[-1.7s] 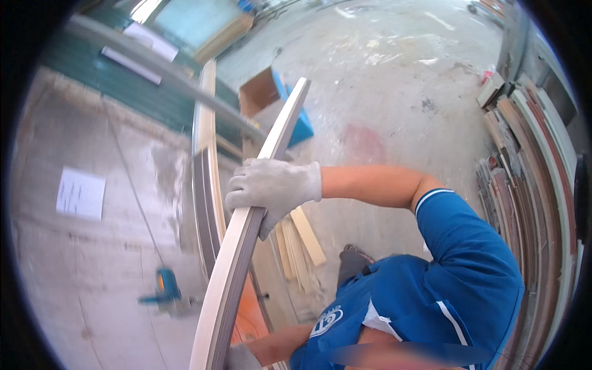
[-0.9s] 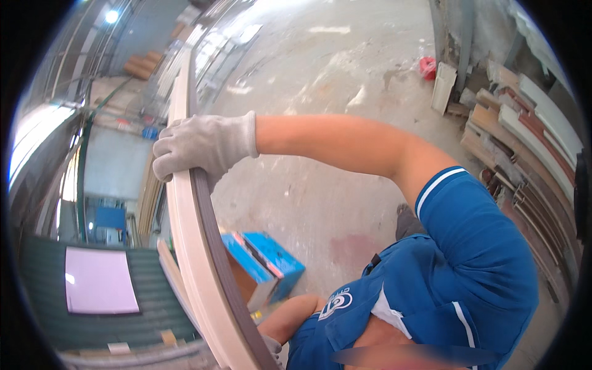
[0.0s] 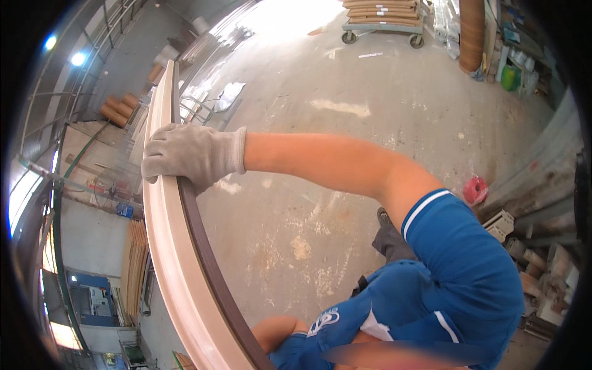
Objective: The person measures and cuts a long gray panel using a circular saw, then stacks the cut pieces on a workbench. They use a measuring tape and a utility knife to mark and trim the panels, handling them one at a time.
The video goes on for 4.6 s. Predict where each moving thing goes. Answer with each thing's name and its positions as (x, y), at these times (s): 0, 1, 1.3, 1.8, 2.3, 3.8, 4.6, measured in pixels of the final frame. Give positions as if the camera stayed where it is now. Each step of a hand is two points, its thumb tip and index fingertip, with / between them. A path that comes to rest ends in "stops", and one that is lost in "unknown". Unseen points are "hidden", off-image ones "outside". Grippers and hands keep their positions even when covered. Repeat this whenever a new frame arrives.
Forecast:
long gray panel with cream underside: (188, 268) (201, 50) (204, 36) (202, 30) (208, 22) (201, 30) (190, 39)
left hand: (241, 364)/(230, 352) (197, 70)/(198, 68) (202, 51)/(202, 50) (201, 41)/(202, 41) (208, 30)/(209, 30) (200, 32)/(201, 33) (189, 40)/(190, 41)
right hand: (180, 191)/(155, 182) (206, 37)/(201, 31) (206, 27)/(202, 22) (203, 22)/(201, 18) (207, 16)/(207, 14) (199, 29)/(198, 28) (189, 39)/(188, 38)

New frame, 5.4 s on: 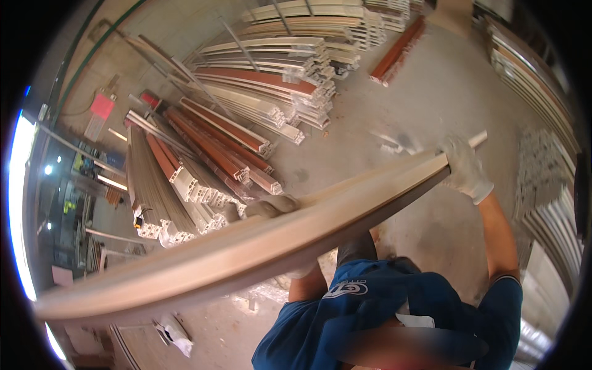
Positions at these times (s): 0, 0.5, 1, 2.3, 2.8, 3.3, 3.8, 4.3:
long gray panel with cream underside: (296, 231) (293, 88) (346, 68) (311, 68) (308, 70) (318, 80) (313, 76) (298, 64)
left hand: (258, 252)/(231, 201) (309, 72)/(298, 75) (362, 69)/(364, 76) (317, 71)/(320, 80) (333, 74)/(333, 79) (316, 79)/(318, 84) (309, 89)/(312, 94) (304, 88)/(307, 93)
right hand: (435, 178)/(440, 152) (436, 159)/(436, 143) (467, 142)/(467, 132) (398, 90)/(401, 92) (356, 74)/(359, 80) (379, 72)/(386, 75) (412, 87)/(413, 103) (367, 70)/(369, 83)

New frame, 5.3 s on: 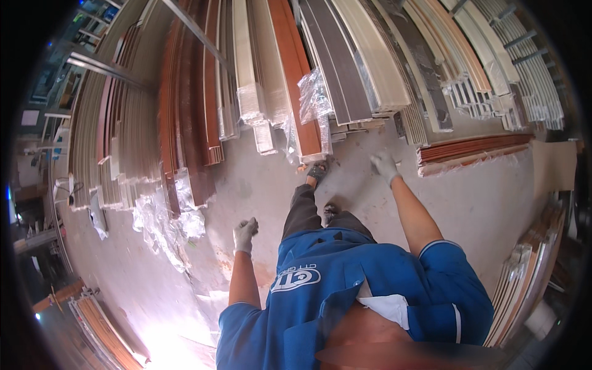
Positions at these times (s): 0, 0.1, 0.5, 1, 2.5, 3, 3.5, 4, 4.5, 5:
left hand: (252, 216)/(254, 219) (257, 237)/(261, 241) (253, 273)/(254, 271) (204, 309)/(206, 305) unknown
right hand: (369, 156)/(368, 158) (380, 179)/(381, 188) (375, 235)/(377, 240) (224, 225)/(229, 223) unknown

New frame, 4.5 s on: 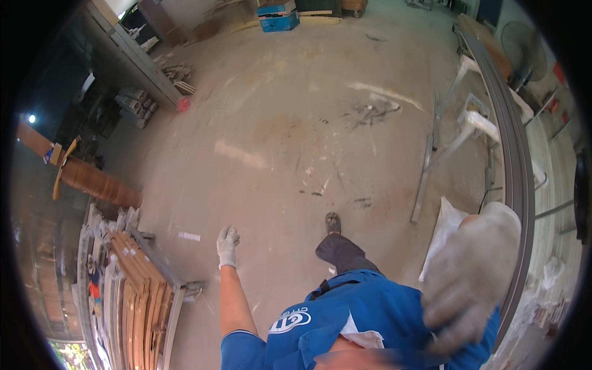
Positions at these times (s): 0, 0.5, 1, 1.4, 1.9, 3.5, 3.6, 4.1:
left hand: (233, 229)/(233, 228) (264, 232)/(266, 239) (216, 84)/(215, 87) (231, 107)/(233, 110) (216, 52)/(217, 55) (231, 31)/(230, 32) (230, 31)/(229, 32) (236, 7)/(237, 9)
right hand: (459, 328)/(434, 337) (310, 90)/(310, 88) (328, 122)/(330, 126) (284, 49)/(287, 51) (273, 49)/(275, 51) outside outside outside

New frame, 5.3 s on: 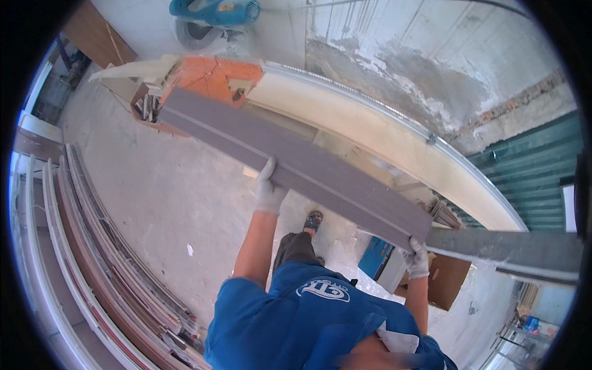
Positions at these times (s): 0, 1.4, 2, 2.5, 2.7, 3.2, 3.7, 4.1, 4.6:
short gray grooved panel: (296, 166) (201, 233) (207, 232) (292, 293) (342, 348) outside outside outside outside
left hand: (272, 157)/(277, 149) (172, 229)/(179, 229) (175, 226)/(183, 226) (257, 259)/(265, 262) (317, 302)/(318, 307) outside outside outside outside
right hand: (412, 240)/(412, 227) (282, 233)/(282, 229) (295, 247)/(297, 240) (346, 361)/(347, 349) outside outside outside outside outside

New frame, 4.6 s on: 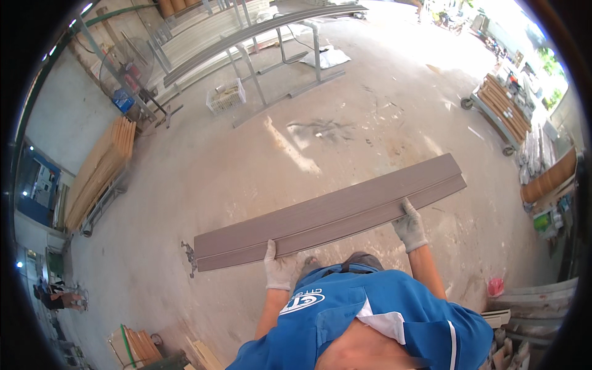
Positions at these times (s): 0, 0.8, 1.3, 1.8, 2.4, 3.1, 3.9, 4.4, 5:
short gray grooved panel: (331, 216) (286, 71) (272, 44) (274, 41) (272, 40) (276, 38) (279, 38) (277, 32) (277, 32)
left hand: (271, 241)/(280, 232) (253, 92)/(257, 91) (243, 58)/(247, 58) (250, 53)/(253, 55) (245, 53)/(247, 56) (253, 49)/(259, 52) (249, 46)/(254, 52) (266, 35)/(266, 40) (271, 30)/(266, 29)
right hand: (406, 199)/(400, 193) (331, 59)/(329, 60) (306, 35)/(304, 35) (298, 32)/(298, 34) (295, 32)/(295, 34) (302, 32)/(301, 36) (305, 29)/(306, 34) (303, 32)/(306, 37) (282, 14)/(282, 14)

